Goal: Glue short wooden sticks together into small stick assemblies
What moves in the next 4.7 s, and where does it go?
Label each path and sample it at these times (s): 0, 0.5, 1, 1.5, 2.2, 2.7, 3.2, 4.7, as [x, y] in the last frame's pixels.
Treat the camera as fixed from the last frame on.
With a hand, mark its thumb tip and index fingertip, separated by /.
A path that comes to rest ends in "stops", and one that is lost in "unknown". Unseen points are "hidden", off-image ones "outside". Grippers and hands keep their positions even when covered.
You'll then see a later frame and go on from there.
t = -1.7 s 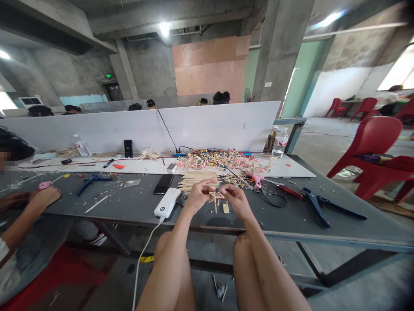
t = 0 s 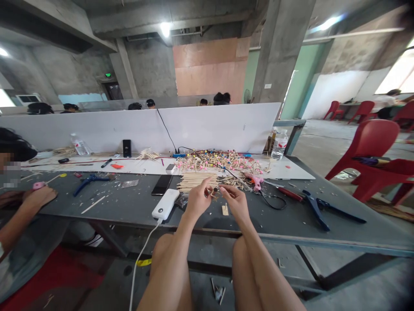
small wooden stick assembly: [214, 193] [216, 196] [215, 196] [216, 196] [225, 189] [222, 192] [227, 194] [234, 198]
small lump of brown clay: hidden hidden hidden [204, 191] [194, 187] hidden hidden hidden
left hand: [213, 193]/[214, 178] [214, 194]/[220, 181] [213, 193]/[219, 181] [215, 192]/[211, 177] [202, 186]/[201, 181] [225, 201]/[220, 206] [227, 204]/[227, 196] unknown
right hand: [221, 188]/[219, 186] [216, 191]/[217, 192] [216, 190]/[216, 192] [225, 186]/[220, 189] [227, 185]/[227, 186] [227, 186]/[226, 188] [234, 189]/[232, 191] [237, 190]/[237, 192]

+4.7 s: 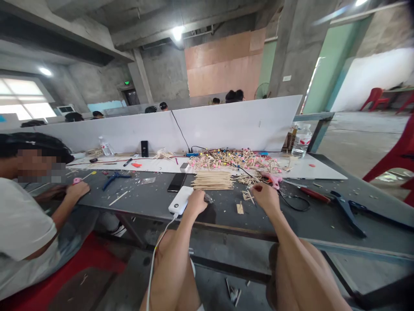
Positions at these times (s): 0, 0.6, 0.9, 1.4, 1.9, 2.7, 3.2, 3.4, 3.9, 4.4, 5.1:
small lump of brown clay: hidden hidden hidden hidden [235, 194] [275, 183] [256, 185] [252, 187] [249, 189] [244, 191] [245, 191]
right hand: [251, 188]/[251, 190] [232, 192]/[230, 190] [232, 194]/[229, 190] [231, 194]/[229, 192] [231, 194]/[227, 191] [281, 177]/[275, 184] [254, 183]/[251, 185] [249, 186]/[249, 185] [249, 184]/[246, 185] [243, 188]/[242, 190] [243, 188]/[241, 190]

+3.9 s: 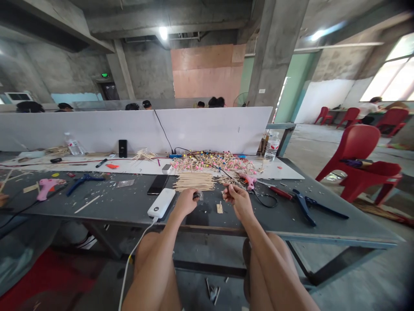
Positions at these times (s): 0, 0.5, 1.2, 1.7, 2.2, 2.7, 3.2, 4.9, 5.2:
small lump of brown clay: [228, 190] [224, 192] [224, 192] [224, 193] [223, 192] [214, 193] [214, 194] hidden hidden
left hand: [196, 199]/[200, 195] [196, 199]/[200, 195] [196, 199]/[199, 195] [194, 200]/[197, 197] [194, 200]/[197, 194] [215, 194]/[217, 200] [217, 194]/[218, 200] [205, 192]/[219, 188] [204, 192]/[214, 185]
right hand: [228, 186]/[225, 187] [223, 189]/[222, 191] [223, 189]/[221, 191] [224, 188]/[222, 193] [222, 191]/[221, 188] [214, 196]/[211, 191] [216, 196]/[210, 192] [207, 198]/[210, 178] [199, 205]/[204, 180]

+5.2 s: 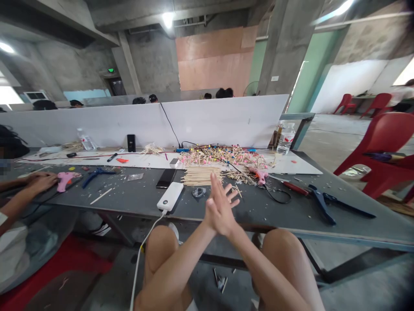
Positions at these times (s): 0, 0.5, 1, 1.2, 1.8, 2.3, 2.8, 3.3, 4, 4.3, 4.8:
small lump of brown clay: hidden hidden hidden hidden [227, 207] [226, 197] [223, 187] [224, 187] [225, 187] stops
left hand: [213, 187]/[223, 180] [215, 185]/[227, 180] [211, 184]/[225, 179] [216, 186]/[231, 181] [218, 187]/[235, 184] [205, 180]/[221, 176] [222, 182]/[225, 185] [224, 184]/[225, 190] [226, 186]/[228, 191] stops

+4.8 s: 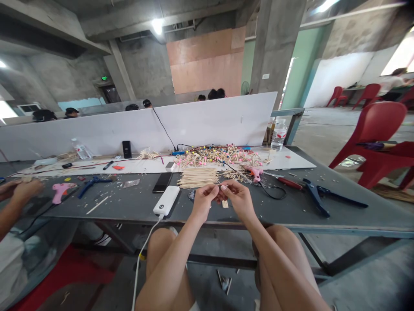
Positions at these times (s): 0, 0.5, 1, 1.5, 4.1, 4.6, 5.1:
left hand: [219, 186]/[222, 193] [216, 184]/[220, 191] [210, 181]/[222, 191] [208, 178]/[221, 188] [207, 185]/[220, 177] unknown
right hand: [221, 187]/[221, 187] [220, 188]/[220, 186] [221, 187]/[221, 186] [223, 185]/[221, 185] [207, 200]/[208, 175] [200, 202]/[203, 178] [200, 199]/[201, 178]

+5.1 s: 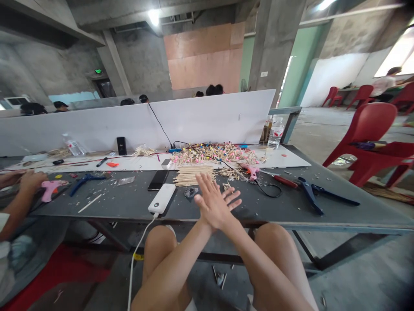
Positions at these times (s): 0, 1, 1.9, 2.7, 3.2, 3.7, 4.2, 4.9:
small wooden stick assembly: [228, 187] hidden hidden [227, 189] [225, 181] [222, 179] [221, 179] [218, 182]
small lump of brown clay: hidden [224, 205] [212, 194] [240, 174] [244, 172] [238, 177] [237, 176] [275, 178]
right hand: [195, 198]/[197, 177] [233, 174]/[218, 171] [211, 194]/[208, 193] [241, 173]/[240, 177] [247, 172]/[242, 175] [235, 176]/[235, 178] [239, 174]/[234, 180] [282, 167]/[272, 176]

